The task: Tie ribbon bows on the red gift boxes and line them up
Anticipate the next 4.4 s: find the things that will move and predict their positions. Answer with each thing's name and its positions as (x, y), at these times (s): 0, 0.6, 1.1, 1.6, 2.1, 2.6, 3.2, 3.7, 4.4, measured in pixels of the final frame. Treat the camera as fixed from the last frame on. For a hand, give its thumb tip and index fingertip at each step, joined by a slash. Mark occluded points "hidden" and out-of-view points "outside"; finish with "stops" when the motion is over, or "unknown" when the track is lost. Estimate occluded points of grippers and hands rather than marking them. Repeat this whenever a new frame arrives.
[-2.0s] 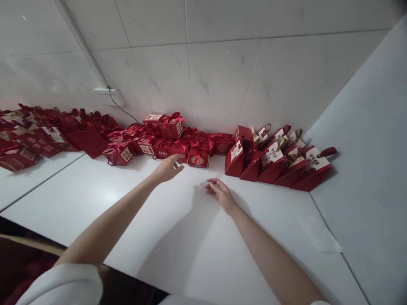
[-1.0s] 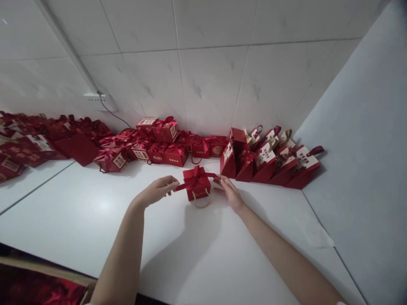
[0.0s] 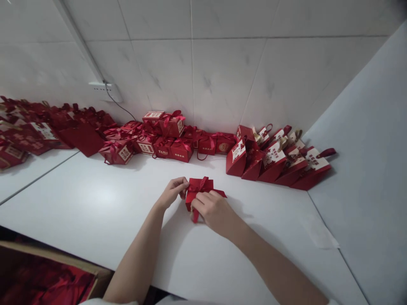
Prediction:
red gift box with ribbon bow and gold rope handles: (200, 191) (198, 196) (199, 199) (201, 200) (203, 200) (202, 200) (202, 200) stops
left hand: (190, 183)/(185, 190) (188, 179)/(187, 184) (201, 192)/(200, 182) (202, 196)/(201, 186) (204, 197)/(202, 187) (197, 190)/(194, 186) (194, 187)/(185, 194) (193, 185)/(181, 193) (192, 186)/(182, 194)
right hand: (198, 207)/(194, 208) (216, 217)/(215, 223) (221, 218)/(234, 230) (219, 203)/(219, 210) (213, 218)/(215, 222) (216, 185)/(220, 193) (212, 185)/(214, 192) stops

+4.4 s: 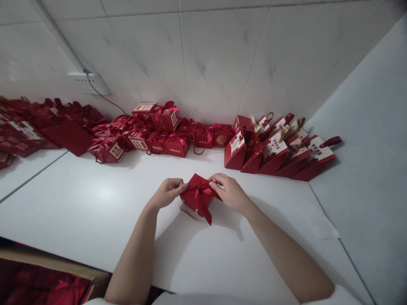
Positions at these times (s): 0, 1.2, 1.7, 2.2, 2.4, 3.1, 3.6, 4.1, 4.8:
red gift box with ribbon bow and gold rope handles: (197, 197) (200, 195) (204, 190) (203, 177) (200, 176) (214, 175) (209, 175) (209, 174) (213, 175)
left hand: (188, 185)/(177, 193) (199, 189)/(199, 176) (194, 199)/(198, 186) (201, 195)/(194, 171) (199, 190)/(196, 171) (202, 177)/(204, 167) (196, 172)/(205, 166) (197, 172)/(204, 166) (201, 175)/(202, 164)
right hand: (212, 183)/(213, 189) (213, 178)/(213, 178) (216, 207)/(207, 176) (208, 187)/(209, 174) (213, 183)/(215, 170) (224, 182)/(224, 165) (223, 181)/(218, 170) (223, 180)/(218, 171) (229, 173)/(220, 166)

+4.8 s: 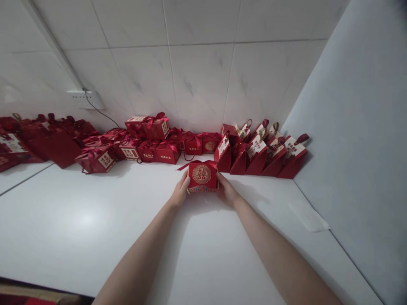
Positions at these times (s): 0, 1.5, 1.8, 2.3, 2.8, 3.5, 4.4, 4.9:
red gift box with ribbon bow and gold rope handles: (203, 176) (198, 176) (200, 177) (195, 175) (195, 175) (197, 177) (196, 178) (193, 174)
right hand: (217, 172)/(209, 168) (211, 178)/(208, 172) (208, 179)/(211, 174) (210, 180)/(213, 183) (214, 176)/(210, 180) (207, 185)/(210, 184) (206, 187)/(210, 185) (219, 173)/(219, 176)

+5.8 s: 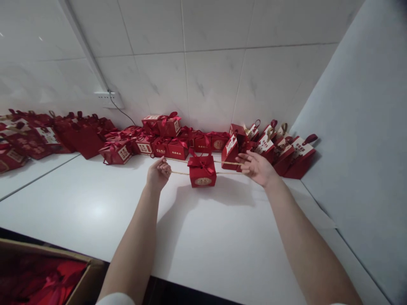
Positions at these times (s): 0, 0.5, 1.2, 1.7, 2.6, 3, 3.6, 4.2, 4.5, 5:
red gift box with ribbon bow and gold rope handles: (202, 172) (204, 174) (209, 182) (211, 171) (206, 171) (206, 173) (206, 172) (206, 173) (208, 172) (216, 170)
left hand: (165, 158)/(164, 161) (165, 160)/(159, 165) (201, 188)/(205, 174) (195, 166)/(201, 165) (194, 165)/(205, 166) (194, 166)/(205, 167) (194, 165)/(204, 166) (194, 166)/(204, 167) (191, 165)/(204, 167) (205, 170)/(208, 164)
right hand: (246, 152)/(243, 157) (235, 173)/(242, 178) (223, 194)/(217, 179) (213, 180)/(215, 166) (217, 178)/(216, 167) (218, 178)/(216, 167) (218, 178)/(216, 167) (218, 178)/(216, 167) (221, 175)/(216, 168) (230, 171)/(217, 174)

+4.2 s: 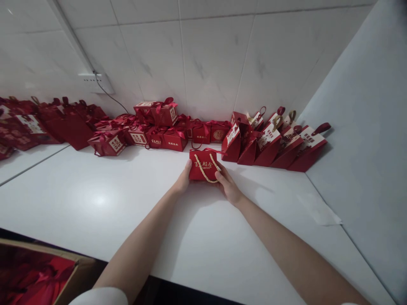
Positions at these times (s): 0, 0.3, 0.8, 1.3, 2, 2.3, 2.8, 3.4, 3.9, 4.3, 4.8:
red gift box with ribbon bow and gold rope handles: (203, 166) (206, 165) (214, 163) (211, 163) (206, 163) (208, 168) (206, 176) (199, 176) (206, 174) stops
left hand: (190, 158)/(201, 159) (186, 158)/(201, 159) (202, 163)/(206, 157) (198, 161)/(210, 164) (190, 160)/(204, 164) (193, 161)/(194, 156) (189, 185)/(191, 174) (192, 192)/(197, 160) (202, 186)/(202, 160) (200, 180)/(198, 156) (200, 178)/(199, 155)
right hand: (216, 172)/(214, 160) (220, 169)/(214, 161) (229, 164)/(215, 167) (227, 162)/(214, 164) (224, 164)/(214, 166) (226, 165)/(220, 165) (235, 160)/(227, 174) (221, 169)/(219, 169) (221, 175)/(221, 166) (211, 176)/(214, 158) (209, 188)/(218, 156)

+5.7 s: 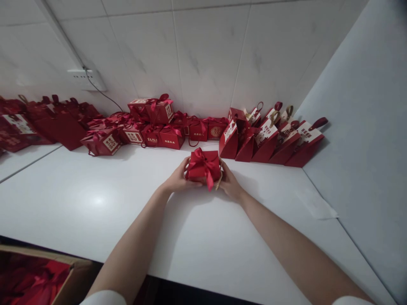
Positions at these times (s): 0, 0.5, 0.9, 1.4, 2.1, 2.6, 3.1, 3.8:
red gift box with ribbon bow and gold rope handles: (204, 167) (204, 162) (200, 161) (199, 161) (203, 161) (208, 168) (205, 177) (189, 158)
left hand: (200, 181)/(197, 158) (188, 158)/(208, 165) (189, 161)/(209, 166) (189, 160)/(211, 170) (193, 162)/(204, 167) (202, 186)/(201, 160) (167, 159)/(173, 150) (147, 150)/(145, 148)
right hand: (211, 182)/(215, 157) (215, 172)/(218, 154) (212, 174)/(219, 153) (212, 174)/(218, 154) (223, 165)/(215, 159) (230, 159)/(219, 158) (227, 163)/(229, 162) (240, 139)/(237, 142)

